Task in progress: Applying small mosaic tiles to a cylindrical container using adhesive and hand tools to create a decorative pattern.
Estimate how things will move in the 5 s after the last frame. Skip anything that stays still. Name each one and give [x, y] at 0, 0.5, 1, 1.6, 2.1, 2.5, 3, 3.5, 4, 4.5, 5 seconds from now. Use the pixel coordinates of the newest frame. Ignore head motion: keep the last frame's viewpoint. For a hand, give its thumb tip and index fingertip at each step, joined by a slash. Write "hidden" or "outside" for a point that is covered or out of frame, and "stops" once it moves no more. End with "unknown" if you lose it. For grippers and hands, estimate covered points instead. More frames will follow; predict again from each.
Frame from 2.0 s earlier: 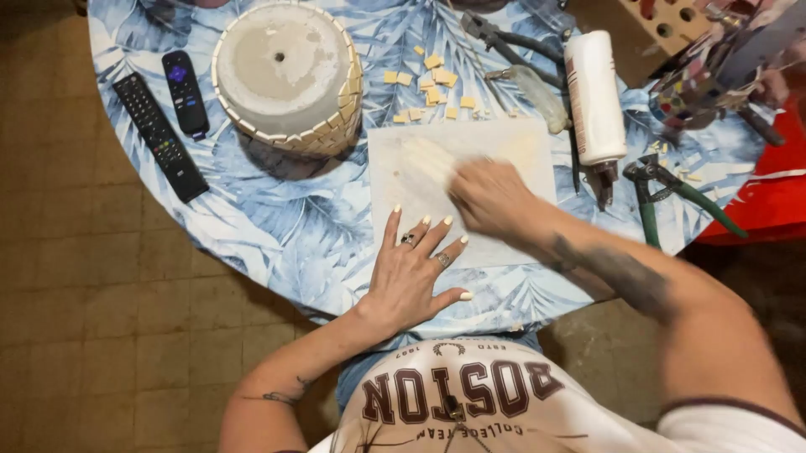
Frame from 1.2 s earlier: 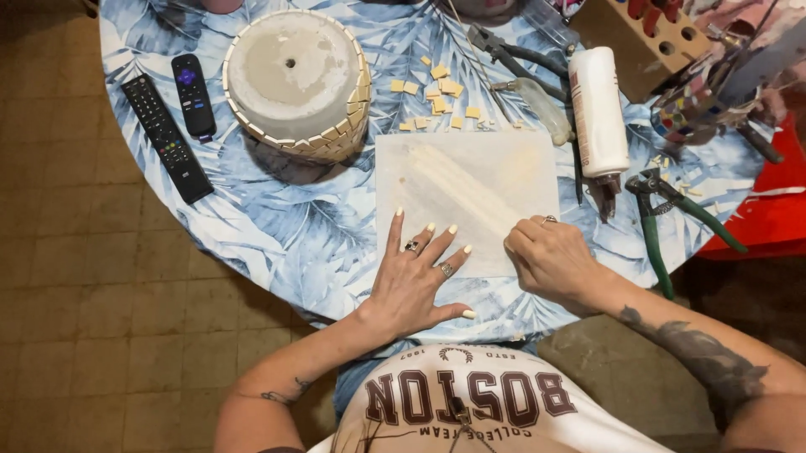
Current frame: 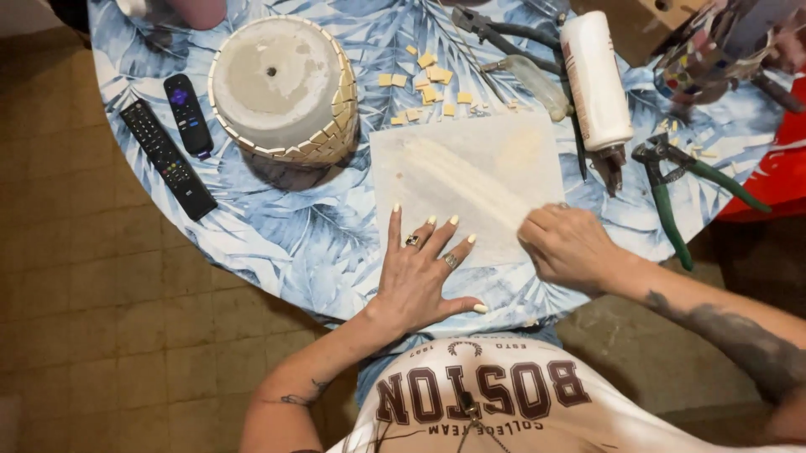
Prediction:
left hand: [486, 308]/[472, 242] [486, 309]/[470, 245] [489, 306]/[470, 242] [473, 232]/[457, 187] [486, 216]/[480, 194] [477, 216]/[479, 200] [476, 267]/[483, 228] [484, 286]/[478, 241] [488, 300]/[478, 240] [487, 305]/[478, 241] [483, 307]/[476, 242]
right hand: [527, 243]/[534, 243] [475, 212]/[487, 210] [432, 170]/[441, 171] [494, 197]/[500, 226] [492, 195]/[489, 228] [497, 201]/[490, 234] [503, 219]/[507, 225] [419, 164]/[428, 165] [485, 209]/[493, 211] [534, 241]/[541, 245] [480, 208]/[488, 208]

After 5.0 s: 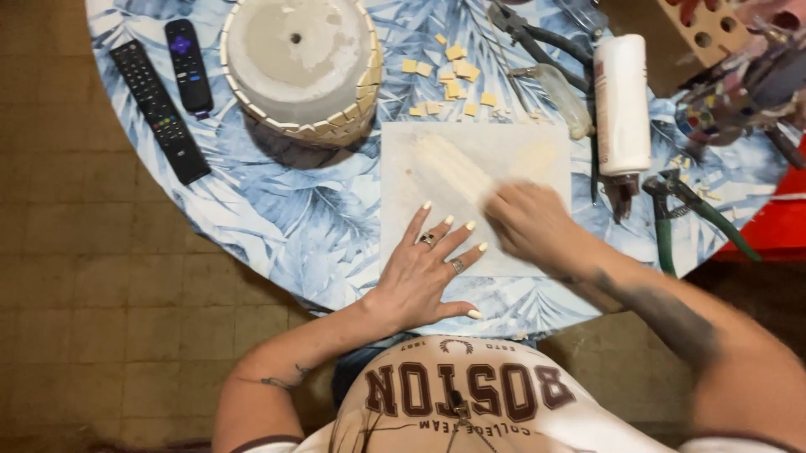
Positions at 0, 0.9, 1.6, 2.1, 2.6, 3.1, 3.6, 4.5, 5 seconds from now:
white glue bottle with dark nozzle: [622, 109] [622, 109] [622, 109] [622, 109] [622, 109] [622, 109] [622, 109] [622, 99] [668, 98]
small cream mosaic tile: hidden hidden hidden hidden [506, 188] [510, 191] [506, 222] [499, 210] [509, 208]
left hand: [481, 317]/[482, 250] [480, 309]/[482, 248] [481, 313]/[484, 248] [494, 303]/[492, 240] [503, 212]/[505, 173] [506, 217]/[511, 182] [511, 240]/[509, 232] [496, 218]/[484, 229] [514, 220]/[510, 200]
right hand: [489, 215]/[497, 217] [498, 217]/[507, 220] [460, 182]/[469, 184] [544, 230]/[551, 236] [514, 191]/[493, 206] [510, 199]/[494, 210] [528, 231]/[508, 214] [613, 139]/[670, 108] [639, 163]/[644, 111]

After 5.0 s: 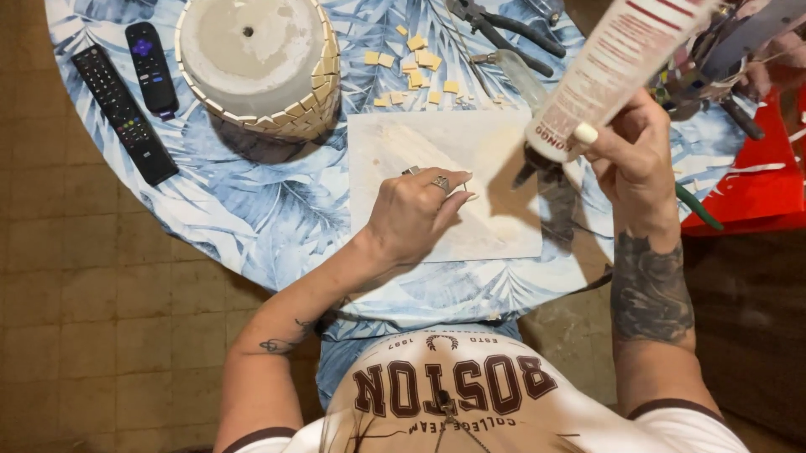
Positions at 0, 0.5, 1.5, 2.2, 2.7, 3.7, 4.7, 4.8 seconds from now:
white glue bottle with dark nozzle: [611, 69] [664, 88] [647, 115] [643, 122] [646, 127] [636, 84] [582, 117] [582, 117]
small cream mosaic tile: [467, 186] [483, 187] [471, 187] [469, 188] [468, 188] [467, 186] [360, 143] [349, 137]
left hand: [472, 197]/[468, 179] [486, 198]/[476, 188] [478, 196]/[466, 185] [474, 197]/[465, 182] [472, 195]/[462, 181] [469, 197]/[456, 190] [361, 149]/[367, 161] [350, 146]/[362, 155]
right hand: [581, 131]/[585, 82] [588, 150]/[615, 90] [577, 163]/[644, 85] [573, 173]/[667, 102] [696, 142]/[625, 104] [575, 149]/[609, 95] [366, 152]/[363, 149] [355, 143]/[352, 141]

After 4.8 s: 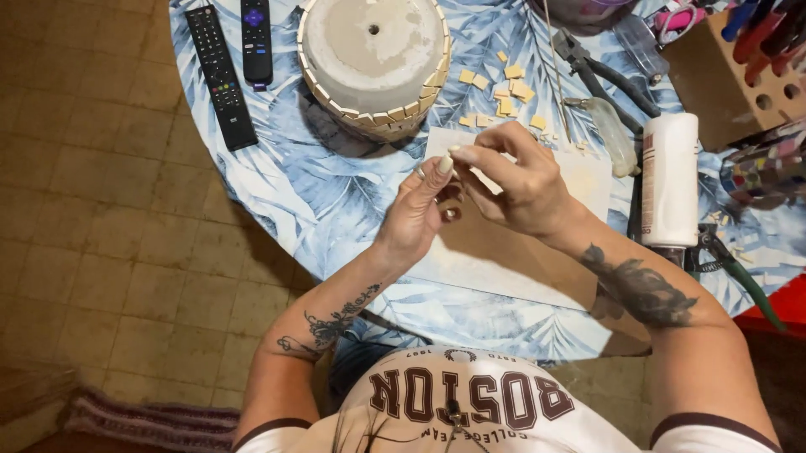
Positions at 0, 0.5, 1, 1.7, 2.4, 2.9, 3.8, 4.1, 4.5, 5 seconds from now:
small cream mosaic tile: [451, 152] [417, 97] [420, 95] stops
left hand: [447, 161]/[455, 172] [420, 180]/[416, 158] [401, 154]/[394, 130] [402, 161]/[400, 146] stops
right hand: [459, 161]/[459, 159] [420, 101]/[417, 88] [426, 124]/[441, 92] [418, 140]/[417, 96] [426, 128]/[415, 91] [431, 126]/[417, 91] [428, 132]/[425, 99] [424, 129]/[422, 97] [427, 118]/[421, 94] [429, 134]/[430, 94]

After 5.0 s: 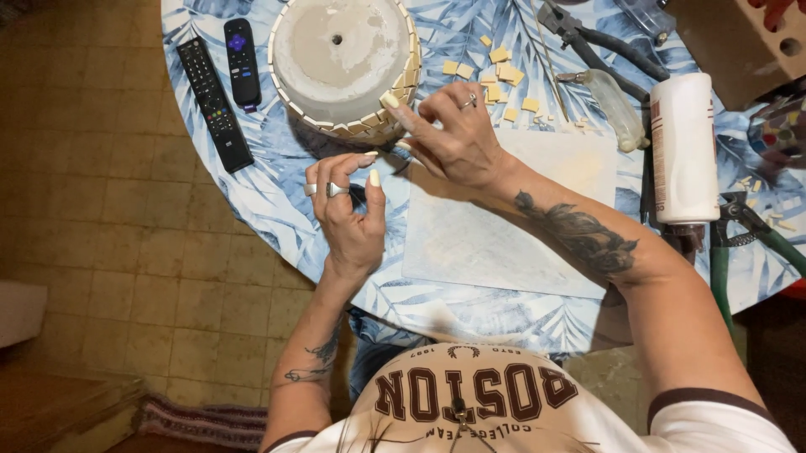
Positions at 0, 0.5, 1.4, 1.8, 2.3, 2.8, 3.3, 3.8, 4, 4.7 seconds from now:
left hand: [368, 173]/[371, 161] [377, 180]/[380, 166] [397, 189]/[398, 175] [389, 191]/[387, 172] [389, 191]/[388, 170] [381, 195]/[374, 178] [376, 197]/[372, 181] [376, 196]/[374, 182] [377, 196]/[372, 181] [400, 197]/[399, 184]
right hand: [401, 140]/[394, 100] [431, 114]/[440, 67] [436, 119]/[436, 78] [392, 146]/[381, 108] [392, 145]/[382, 105] [395, 172]/[373, 135] [393, 149]/[389, 105] [394, 143]/[383, 107] [395, 143]/[384, 107] [457, 158]/[460, 155]

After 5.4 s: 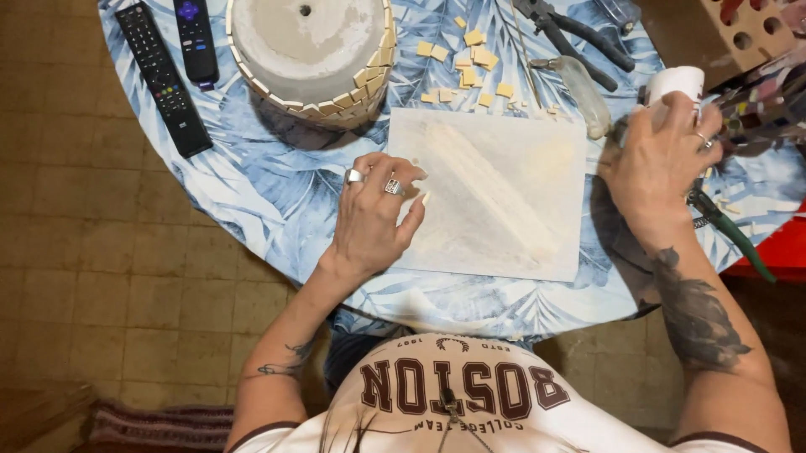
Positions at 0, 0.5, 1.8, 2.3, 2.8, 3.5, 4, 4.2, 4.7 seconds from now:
white glue bottle with dark nozzle: [671, 113] [665, 141] [665, 141] [665, 141] [665, 141] [665, 141] [665, 141] [665, 141] [661, 128]
small cream mosaic tile: [361, 77] [361, 77] hidden [342, 83] stops
left hand: [421, 197]/[418, 177] [423, 210]/[418, 188] [317, 137]/[306, 122] [321, 112]/[312, 94] [328, 109]/[323, 91] [333, 105]/[326, 90] [349, 117]/[316, 84] [348, 135]/[331, 109] [355, 149]/[346, 128]
right hand: [612, 146]/[639, 127] [477, 100]/[481, 93] [338, 73]/[335, 68] [330, 79]/[328, 76] [381, 77]/[385, 64] [404, 148]/[407, 144] [514, 220]/[514, 217] [631, 192]/[622, 185] [639, 148]/[705, 108]

